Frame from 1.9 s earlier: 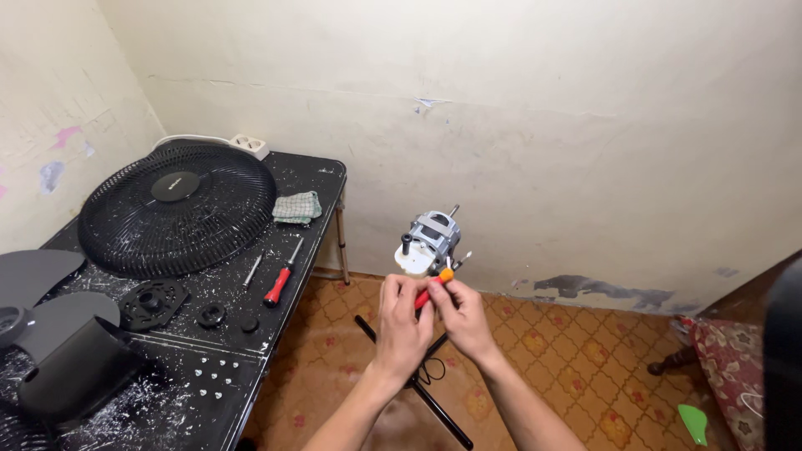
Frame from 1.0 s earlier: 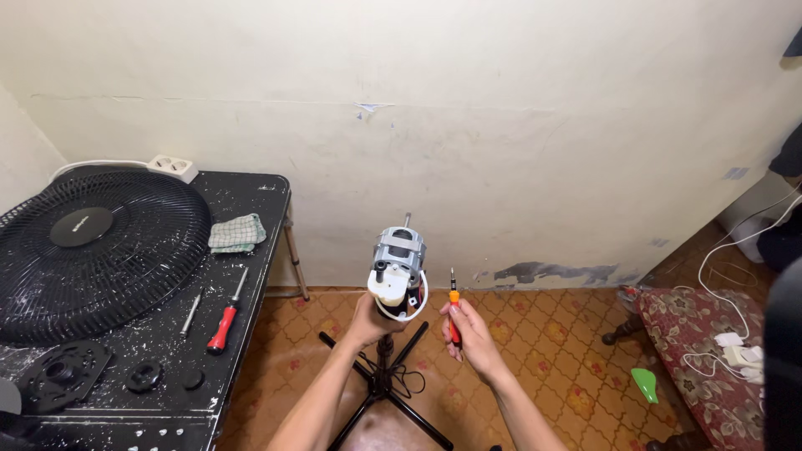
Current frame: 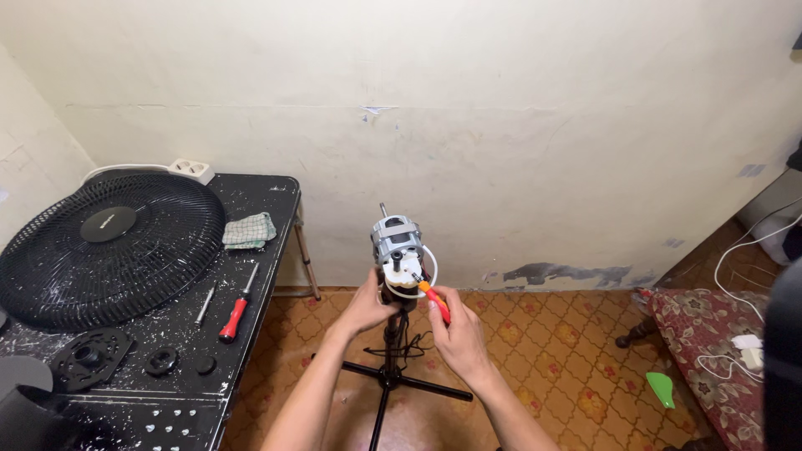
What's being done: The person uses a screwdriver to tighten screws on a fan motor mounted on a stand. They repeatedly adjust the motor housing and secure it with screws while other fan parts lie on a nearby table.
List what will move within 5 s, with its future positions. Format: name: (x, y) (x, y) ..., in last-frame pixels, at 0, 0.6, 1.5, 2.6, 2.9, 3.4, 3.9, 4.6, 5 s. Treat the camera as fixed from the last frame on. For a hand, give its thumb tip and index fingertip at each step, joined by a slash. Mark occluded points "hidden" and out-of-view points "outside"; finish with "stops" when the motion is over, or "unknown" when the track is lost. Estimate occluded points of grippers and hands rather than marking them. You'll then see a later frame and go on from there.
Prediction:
small red and orange screwdriver: (432, 296) (441, 287) (428, 277) (432, 280) (426, 270) (426, 273) (416, 265) stops
left hand: (405, 302)/(382, 259) (417, 287)/(415, 227) (417, 280)/(414, 227) (420, 277)/(413, 228) (419, 279)/(412, 228) (414, 279)/(405, 229) (411, 275)/(402, 226) stops
right hand: (431, 304)/(434, 290) (440, 297)/(444, 281) (430, 290)/(433, 272) (429, 286)/(437, 275) (444, 293)/(439, 266) (424, 276)/(432, 267) (432, 288)/(426, 262) (432, 284)/(423, 258) (420, 272)/(419, 257)

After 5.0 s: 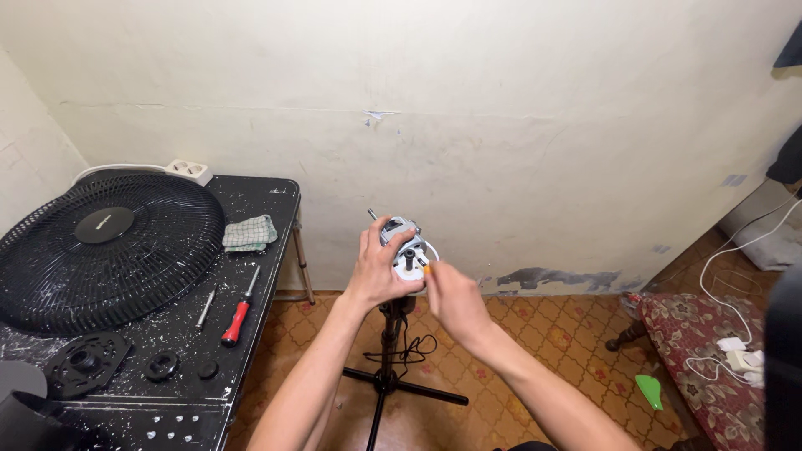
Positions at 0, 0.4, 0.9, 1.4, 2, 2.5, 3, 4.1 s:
small red and orange screwdriver: (427, 268) (440, 285) (428, 318) (330, 308) (212, 294) (222, 301) (231, 307) (231, 307)
large red and black screwdriver: (241, 312) (241, 312) (241, 312) (241, 312) (241, 312) (241, 312) (245, 297) (489, 335)
left hand: (421, 279)/(413, 231) (427, 290)/(413, 228) (414, 315)/(395, 277) (346, 310)/(337, 299) (225, 308)/(214, 307) (234, 297)/(219, 302) (252, 309)/(234, 308) (416, 306)/(381, 272)
right hand: (433, 278)/(432, 263) (442, 283)/(435, 275) (435, 301)/(437, 292) (408, 311)/(406, 300) (411, 298)/(415, 267) (410, 299)/(410, 267) (413, 305)/(420, 263) (481, 352)/(495, 318)

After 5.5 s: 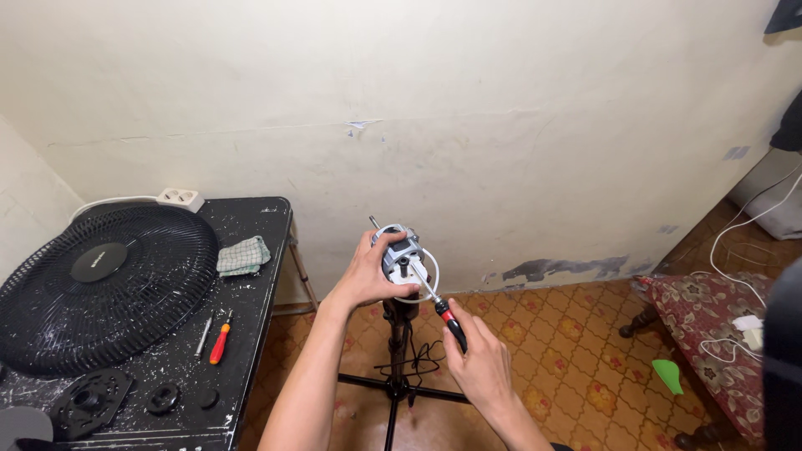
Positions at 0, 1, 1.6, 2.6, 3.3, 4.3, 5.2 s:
large red and black screwdriver: (447, 316) (445, 311) (447, 303) (439, 302) (428, 309) (412, 345) (236, 327)
left hand: (413, 289)/(402, 234) (419, 286)/(397, 236) (418, 285)/(392, 234) (412, 289)/(385, 237) (408, 291)/(391, 237) (424, 370)/(405, 340) (242, 339)/(227, 337)
right hand: (446, 330)/(452, 300) (444, 314)/(445, 299) (460, 320)/(440, 287) (435, 311)/(442, 283) (430, 317)/(432, 293) (412, 330)/(423, 307) (414, 297)/(412, 269)

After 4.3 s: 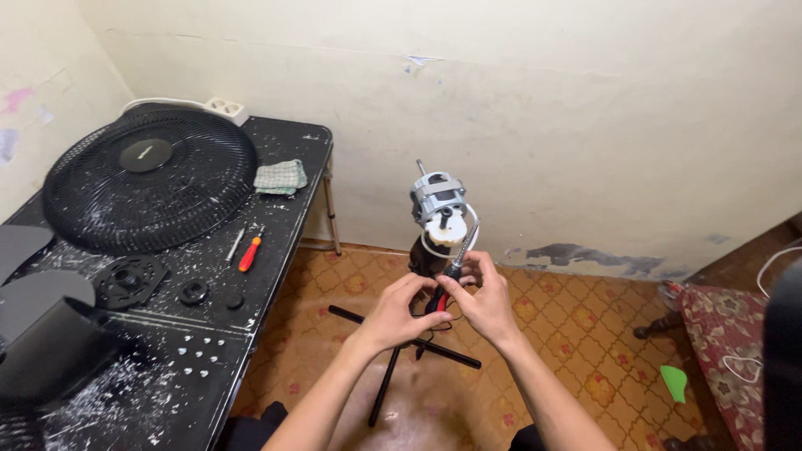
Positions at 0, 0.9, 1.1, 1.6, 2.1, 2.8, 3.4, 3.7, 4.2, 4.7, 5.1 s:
large red and black screwdriver: (447, 288) (269, 242) (272, 244) stops
left hand: (447, 318)/(434, 287) (271, 255)/(258, 251) (273, 258)/(262, 256) (273, 259)/(261, 248) (411, 255)/(399, 227) (439, 238)/(458, 214) (445, 247)/(458, 218) (442, 260)/(430, 223) (451, 269)/(428, 233) (441, 263)/(419, 216) (428, 259)/(414, 225)
right hand: (443, 278)/(458, 259) (451, 247)/(455, 218) (451, 249)/(454, 219) (484, 254)/(488, 236) (466, 254)/(466, 244) (455, 235)/(444, 239) (446, 237)/(434, 244) (447, 238)/(434, 242) (450, 241)/(437, 244) (452, 241)/(438, 241) (459, 249)/(452, 237)

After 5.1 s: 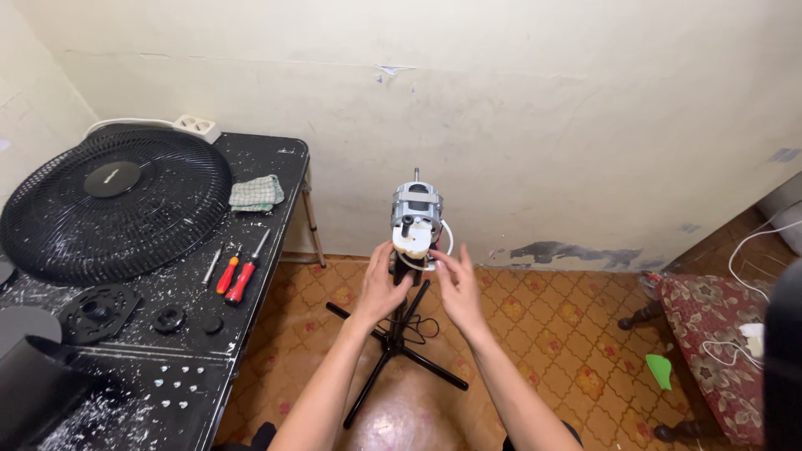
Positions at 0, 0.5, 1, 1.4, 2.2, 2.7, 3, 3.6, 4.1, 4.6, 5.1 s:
small silver screw: (158, 382) (158, 382) hidden hidden (148, 377) (144, 367) (247, 317) (418, 313) (455, 322) (468, 314) (463, 335)
left hand: (410, 273)/(393, 240) (370, 287)/(372, 276) (228, 339)/(225, 330) (130, 389)/(136, 375) (146, 379)/(144, 373) (136, 372)/(142, 364) (241, 320)/(248, 315) (398, 302)/(413, 303) (431, 279)/(472, 261) (428, 268)/(490, 253) (426, 287)/(488, 278)
right hand: (440, 261)/(433, 250) (446, 279)/(445, 272) (364, 309)/(360, 303) (263, 347)/(238, 342) (252, 351)/(227, 342) (263, 331)/(239, 326) (276, 331)/(265, 316) (427, 317)/(423, 306) (458, 332)/(460, 304) (457, 385)/(472, 350) (468, 355)/(473, 335)

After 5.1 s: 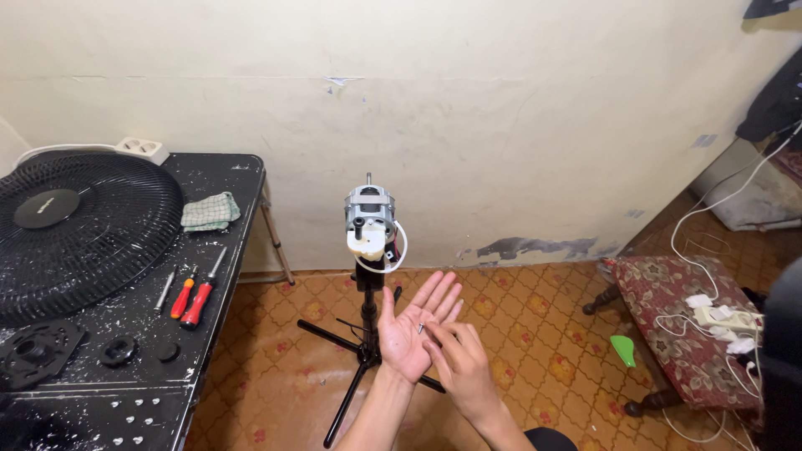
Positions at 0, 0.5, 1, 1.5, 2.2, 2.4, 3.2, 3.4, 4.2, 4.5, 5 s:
small silver screw: (421, 328) (406, 339) (420, 299) (408, 278) (397, 280) (397, 280) (390, 278) (386, 278) hidden hidden hidden
left hand: (383, 286)/(441, 271) (390, 294)/(424, 288) (387, 278)/(395, 278) (388, 281)/(397, 277) (389, 281)/(393, 284) (389, 281)/(393, 284) (381, 281)/(365, 273) (362, 269)/(361, 263) (376, 282)/(369, 266) stops
right hand: (429, 347)/(431, 326) (408, 344)/(413, 333) (427, 301)/(427, 299) (415, 280)/(413, 277) (401, 276)/(397, 275) (402, 277)/(394, 274) (395, 278)/(391, 276) (390, 277)/(387, 277) stops

